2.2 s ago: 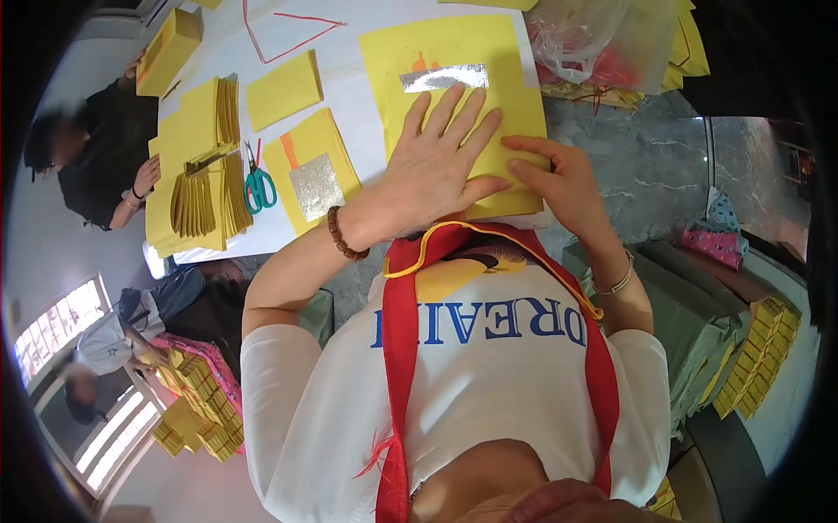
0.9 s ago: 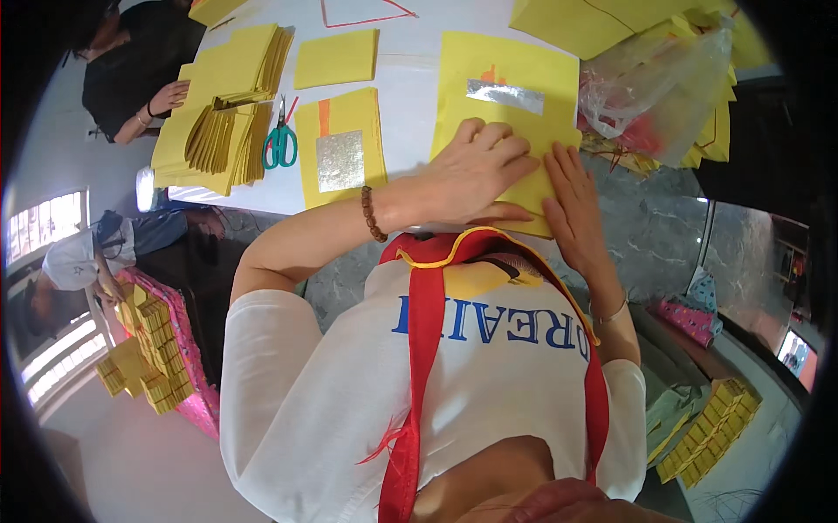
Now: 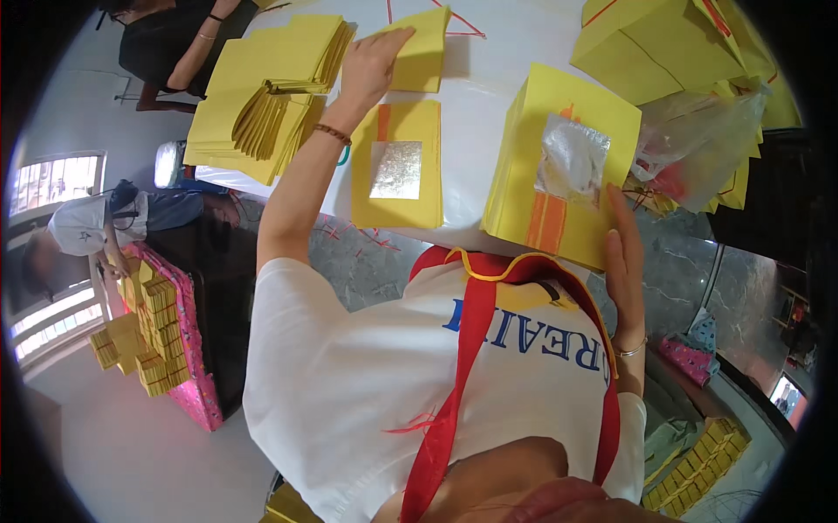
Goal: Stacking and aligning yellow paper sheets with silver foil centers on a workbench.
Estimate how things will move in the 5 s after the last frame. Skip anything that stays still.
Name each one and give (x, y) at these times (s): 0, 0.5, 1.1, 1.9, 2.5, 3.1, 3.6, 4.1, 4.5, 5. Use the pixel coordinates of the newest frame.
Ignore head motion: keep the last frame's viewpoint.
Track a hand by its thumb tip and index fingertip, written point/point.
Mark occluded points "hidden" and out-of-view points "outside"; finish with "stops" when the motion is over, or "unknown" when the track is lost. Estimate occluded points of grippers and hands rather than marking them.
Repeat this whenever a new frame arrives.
yellow paper sheets with silver foil: (407, 51) (402, 64) stops
yellow paper sheets with silver foil: (571, 163) (571, 163) (571, 163) (571, 163) (570, 164) (570, 162) (569, 155) (561, 207) (561, 208) (572, 181)
left hand: (396, 55)/(414, 31) (400, 82)/(418, 62) (417, 94)/(414, 67) (517, 238)/(533, 217) (528, 215)/(527, 208) (529, 207)/(527, 199) (516, 177)/(543, 169) (504, 228)/(531, 225) (509, 232)/(531, 219) (532, 170)/(522, 170)
right hand: (607, 232)/(611, 193) (591, 233)/(593, 201) (591, 237)/(593, 205) (586, 226)/(584, 204) (578, 263)/(582, 223) (582, 251)/(581, 222) (604, 220)/(601, 190) (584, 273)/(583, 249) (587, 263)/(592, 243) (606, 227)/(638, 192)

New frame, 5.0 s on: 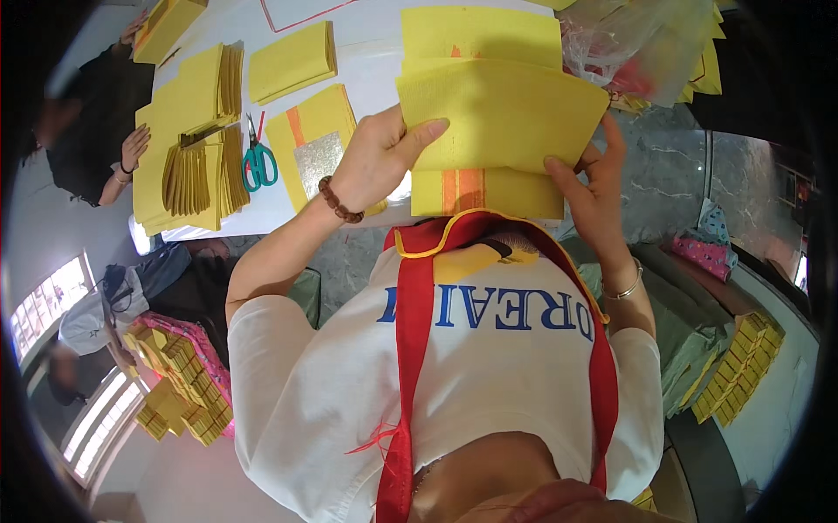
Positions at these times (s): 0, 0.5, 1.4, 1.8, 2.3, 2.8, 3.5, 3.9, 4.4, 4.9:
yellow paper sheets with silver foil: (498, 120) (490, 149) (505, 126) (499, 121) (493, 125) (490, 128) (498, 126) (501, 129) (499, 129) (497, 137)
left hand: (440, 127)/(435, 128) (446, 184)/(461, 163) (448, 160)/(447, 143) (439, 147)/(404, 76) (428, 141)/(443, 125) (430, 144)/(442, 127) (437, 128)/(434, 104) (527, 166)/(545, 112) (513, 160)/(527, 99) (482, 178)/(505, 144)
right hand: (553, 162)/(584, 109) (544, 183)/(537, 153) (559, 167)/(562, 128) (553, 160)/(551, 126) (546, 159)/(543, 129) (546, 157)/(542, 131) (546, 152)/(541, 127) (545, 152)/(543, 126) (516, 218)/(521, 169) (527, 202)/(525, 162)

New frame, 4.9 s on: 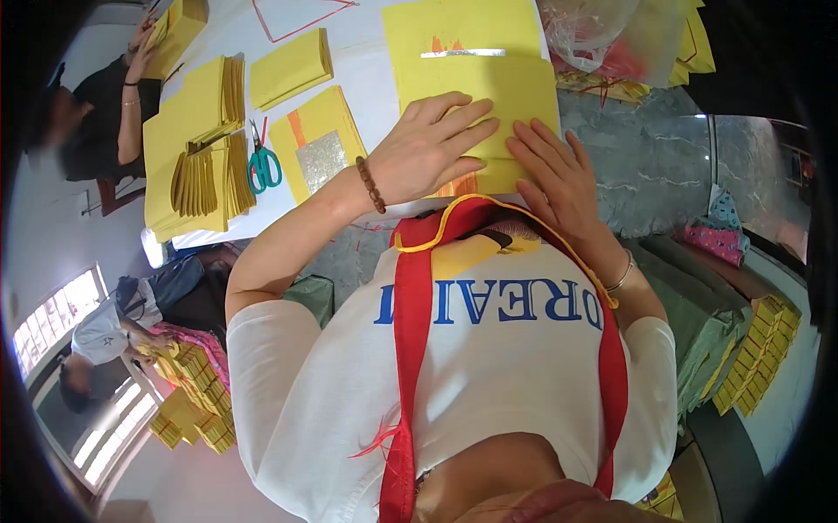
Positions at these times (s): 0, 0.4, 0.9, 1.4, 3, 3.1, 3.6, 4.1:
yellow paper sheets with silver foil: (478, 111) (474, 103) (288, 57) (295, 64) (284, 79) stops
left hand: (473, 159)/(492, 123) (488, 135)/(506, 96) (274, 66)/(279, 41) (291, 84)/(297, 57) (443, 169)/(441, 157) (441, 169)/(441, 158) (431, 162)/(433, 156) (446, 174)/(470, 162)
right hand: (521, 181)/(514, 141) (560, 160)/(559, 108) (527, 175)/(520, 136) (528, 173)/(521, 138) (519, 183)/(513, 141) (520, 179)/(513, 146) (531, 161)/(524, 139) (531, 152)/(525, 133)

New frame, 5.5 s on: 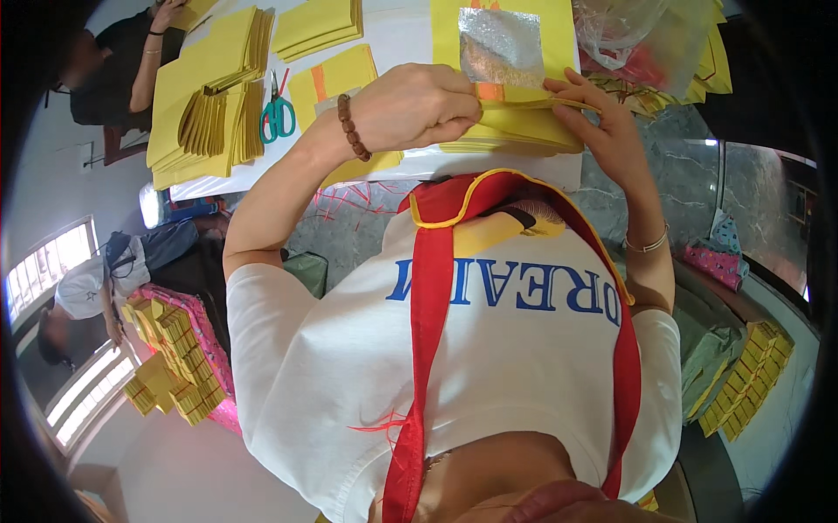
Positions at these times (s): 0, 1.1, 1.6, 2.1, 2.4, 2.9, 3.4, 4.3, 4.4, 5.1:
yellow paper sheets with silver foil: (501, 51) (502, 49) (503, 51) (502, 49) (502, 48) (501, 48) (505, 78) (518, 71) (517, 71) (504, 92)
left hand: (465, 122)/(461, 117) (454, 120)/(460, 115) (454, 121)/(460, 110) (457, 115)/(463, 104) (447, 105)/(488, 77) (454, 88)/(485, 69) (457, 107)/(480, 90) (471, 78)/(473, 77) (470, 71)/(481, 71) (464, 117)/(470, 102)
right hand: (559, 110)/(555, 97) (562, 125)/(558, 83) (562, 141)/(561, 83) (560, 115)/(553, 97) (562, 115)/(556, 94) (564, 107)/(548, 84) (569, 127)/(551, 101) (562, 107)/(559, 93) (561, 118)/(554, 98) (559, 144)/(536, 105)

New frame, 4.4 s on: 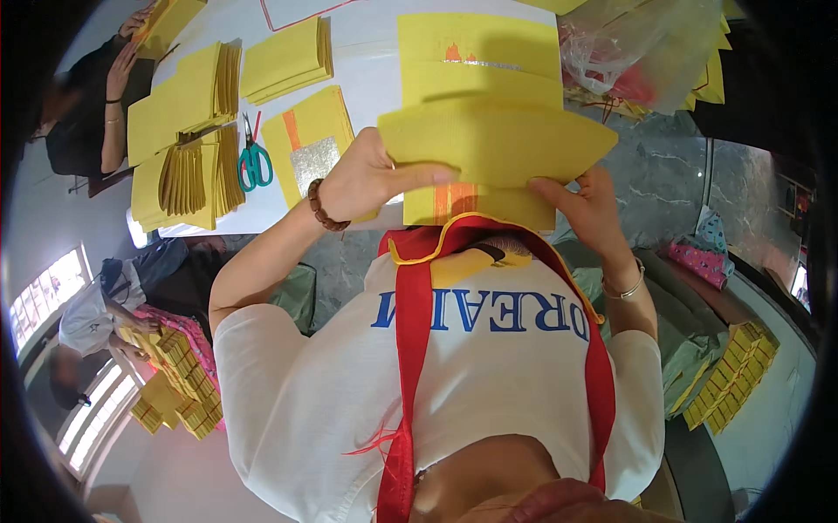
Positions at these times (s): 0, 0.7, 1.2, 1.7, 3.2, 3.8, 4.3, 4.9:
yellow paper sheets with silver foil: (491, 141) (474, 176) (484, 139) (481, 137) (479, 141) (470, 139) (470, 142) (276, 49)
left hand: (439, 156)/(452, 145) (434, 205)/(440, 186) (441, 161)/(440, 128) (426, 147)/(388, 80) (487, 232)/(515, 162) (489, 203)/(503, 142) (477, 163)/(501, 128) (267, 70)/(279, 41)
right hand: (534, 188)/(530, 163) (529, 219)/(508, 181) (534, 179)/(539, 129) (526, 169)/(529, 125) (537, 173)/(546, 136) (498, 230)/(491, 184) (578, 165)/(576, 130) (547, 184)/(544, 158)

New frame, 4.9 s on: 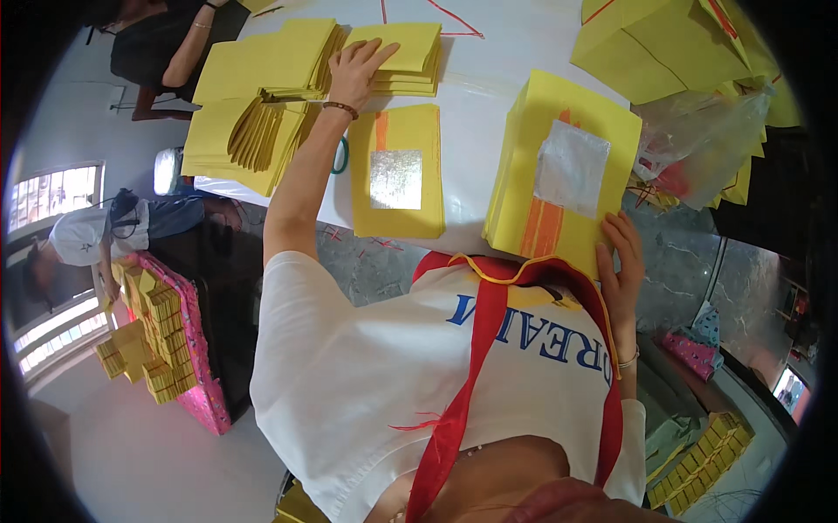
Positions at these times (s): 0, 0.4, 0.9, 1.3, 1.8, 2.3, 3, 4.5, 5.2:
yellow paper sheets with silver foil: (392, 50) (396, 58) (394, 58) (401, 60) stops
yellow paper sheets with silver foil: (570, 169) (570, 169) (570, 169) (570, 169) (570, 169) (570, 167) (568, 167) (569, 168) (567, 206)
left hand: (371, 66)/(396, 43) (385, 78)/(403, 54) (384, 87)/(401, 55) (404, 83)/(429, 56) (515, 250)/(541, 224) (529, 236)/(529, 227) (526, 226)/(520, 222) (514, 200)/(551, 197) (541, 208)/(530, 199)
right hand: (601, 246)/(605, 224) (604, 247)/(604, 226) (603, 250)/(604, 227) (591, 249)/(596, 226) (583, 261)/(590, 232) (584, 260)/(581, 239) (584, 272)/(590, 239) (599, 238)/(602, 212) (596, 246)/(592, 231)

